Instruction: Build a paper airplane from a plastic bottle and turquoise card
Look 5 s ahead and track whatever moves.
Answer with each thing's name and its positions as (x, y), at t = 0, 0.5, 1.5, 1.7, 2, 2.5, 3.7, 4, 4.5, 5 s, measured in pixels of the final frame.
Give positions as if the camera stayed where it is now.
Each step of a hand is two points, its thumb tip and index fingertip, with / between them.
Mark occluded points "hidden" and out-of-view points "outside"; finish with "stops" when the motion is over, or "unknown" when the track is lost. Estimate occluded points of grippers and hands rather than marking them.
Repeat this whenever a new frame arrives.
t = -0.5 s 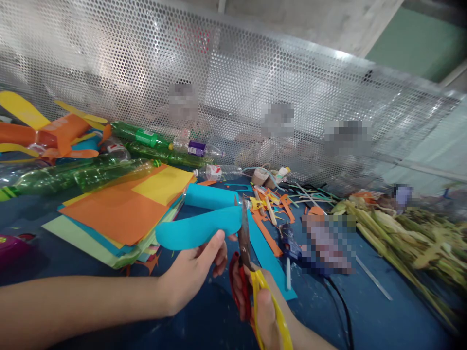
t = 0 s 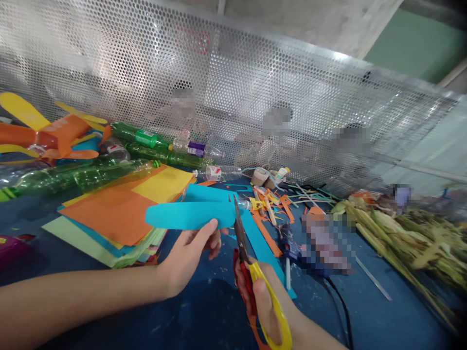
turquoise card wing with rounded ends: (191, 215) (199, 206) (201, 196) (203, 193) (205, 194) (202, 183) (209, 196) (222, 215) (231, 228) (230, 229)
scissors with yellow and red handles: (249, 266) (247, 264) (244, 259) (244, 258) (244, 261) (246, 261) (245, 256) (253, 236) (252, 238) (257, 232)
left hand: (216, 219)/(223, 234) (213, 213)/(208, 237) (212, 203)/(214, 210) (212, 201)/(213, 205) (214, 201)/(215, 203) (220, 211)/(219, 209) (220, 211)/(218, 213) (230, 242)/(224, 210) (235, 263)/(236, 219) (234, 265)/(233, 216)

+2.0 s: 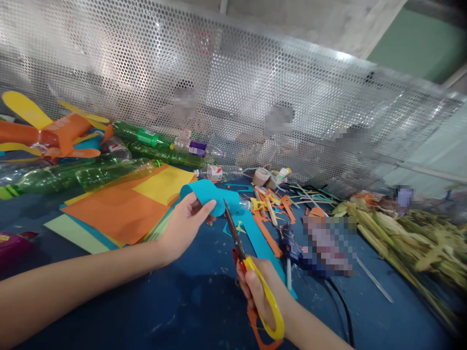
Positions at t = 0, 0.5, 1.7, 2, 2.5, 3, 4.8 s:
turquoise card wing with rounded ends: (207, 193) (203, 183) (210, 195) (223, 215) (232, 228) (231, 229) (231, 266)
scissors with yellow and red handles: (245, 261) (247, 261) (246, 256) (254, 236) (254, 238) (259, 232) (258, 259)
left hand: (215, 201)/(216, 203) (222, 210)/(220, 209) (222, 211)/(219, 212) (231, 242)/(225, 210) (236, 263)/(237, 219) (235, 265)/(234, 216) (234, 228)/(231, 247)
right hand: (245, 268)/(245, 284) (251, 280)/(242, 286) (245, 261)/(249, 283) (250, 239)/(257, 249) (251, 247)/(264, 255) (257, 235)/(265, 249) (253, 265)/(231, 263)

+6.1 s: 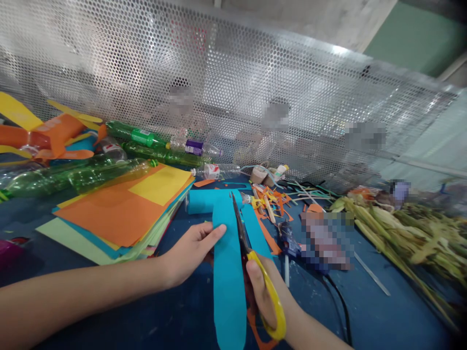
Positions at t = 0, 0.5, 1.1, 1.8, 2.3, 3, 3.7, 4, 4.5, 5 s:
turquoise card wing with rounded ends: (229, 264) (218, 235) (216, 229) (232, 237) (233, 245) (240, 246) (238, 239) (235, 234) (235, 233) (232, 225)
scissors with yellow and red handles: (250, 256) (258, 226) (251, 223) stops
left hand: (227, 226)/(225, 245) (216, 209)/(218, 220) (214, 206)/(218, 214) (224, 225)/(233, 249) (231, 263)/(236, 259) (234, 260)/(234, 264) (232, 252)/(231, 260) (230, 247)/(223, 257) (231, 251)/(233, 259) (230, 246)/(228, 253)
right hand: (245, 255)/(239, 274) (252, 229)/(257, 241) (255, 235)/(255, 230) (233, 248)/(236, 255) (239, 242)/(243, 243) (251, 235)/(253, 239) (246, 235)/(246, 239) (225, 257)/(232, 262) (229, 252)/(232, 261) (233, 245)/(237, 256)

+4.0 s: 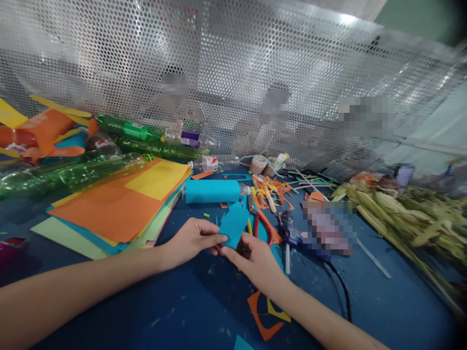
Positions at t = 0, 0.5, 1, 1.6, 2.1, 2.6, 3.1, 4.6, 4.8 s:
turquoise card wing with rounded ends: (233, 226) (234, 225) (231, 217) (230, 212) (231, 213) (229, 214) (230, 215) (221, 223) (222, 228)
left hand: (228, 239)/(222, 250) (230, 243)/(232, 250) (229, 238)/(228, 245) (229, 235)/(229, 235) (227, 236)/(228, 234) (223, 238)/(227, 234) (228, 237)/(231, 235) (225, 229)/(226, 234) (230, 234)/(224, 234)
right hand: (224, 249)/(231, 253) (228, 244)/(231, 253) (232, 237)/(237, 247) (237, 232)/(238, 242) (238, 235)/(237, 245) (234, 236)/(236, 244) (236, 235)/(238, 244) (241, 234)/(242, 237) (240, 237)/(242, 236)

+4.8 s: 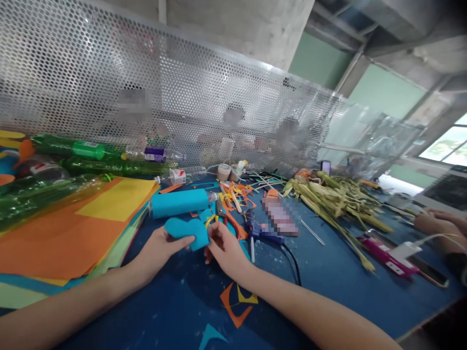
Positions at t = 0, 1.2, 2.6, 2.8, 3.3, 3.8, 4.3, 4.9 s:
turquoise card wing with rounded ends: (188, 232) (199, 239) (177, 225) (177, 223) (177, 222) (171, 232) (170, 198) (170, 223)
scissors with yellow and red handles: (220, 216) hidden (217, 216) (218, 216) (216, 219) (223, 215) (212, 236) (210, 249)
left hand: (195, 236)/(191, 238) (198, 241)/(201, 228) (184, 222)/(190, 201) (180, 220)/(183, 195) (179, 217)/(181, 196) (173, 226)/(184, 214) (170, 208)/(181, 185) (169, 228)/(189, 198)
right hand: (205, 237)/(208, 236) (216, 221)/(215, 228) (213, 226)/(217, 227) (214, 221)/(217, 227) (227, 213)/(208, 230) (231, 205)/(215, 231) (211, 234)/(213, 260) (207, 255)/(219, 274)

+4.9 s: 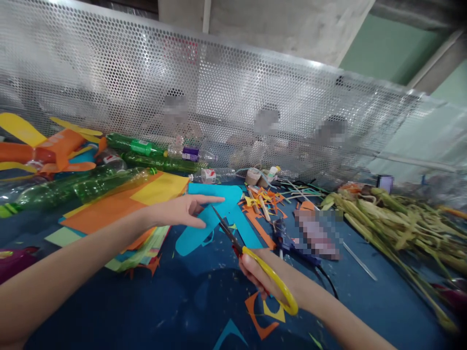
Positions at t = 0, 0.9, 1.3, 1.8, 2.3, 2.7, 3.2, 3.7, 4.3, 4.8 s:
turquoise card wing with rounded ends: (208, 221) (207, 225) (207, 226) (206, 226) (206, 226) (206, 226) (204, 221) (205, 225) (212, 246) (211, 250)
scissors with yellow and red handles: (242, 253) (240, 254) (239, 254) (239, 254) (238, 254) (238, 254) (241, 254) (253, 223) (245, 219) (245, 219)
left hand: (208, 226)/(225, 200) (209, 233)/(228, 206) (208, 234)/(229, 206) (207, 235)/(227, 204) (205, 236)/(226, 205) (205, 236)/(227, 205) (203, 230)/(221, 202) (205, 229)/(220, 212) (211, 252)/(229, 233) (205, 259)/(226, 228)
right hand: (241, 258)/(250, 280) (240, 260)/(250, 283) (239, 260)/(251, 283) (239, 260)/(251, 278) (238, 261)/(252, 281) (239, 261)/(254, 279) (236, 260)/(255, 277) (245, 231)/(251, 236) (236, 237)/(237, 235) (237, 236)/(237, 233)

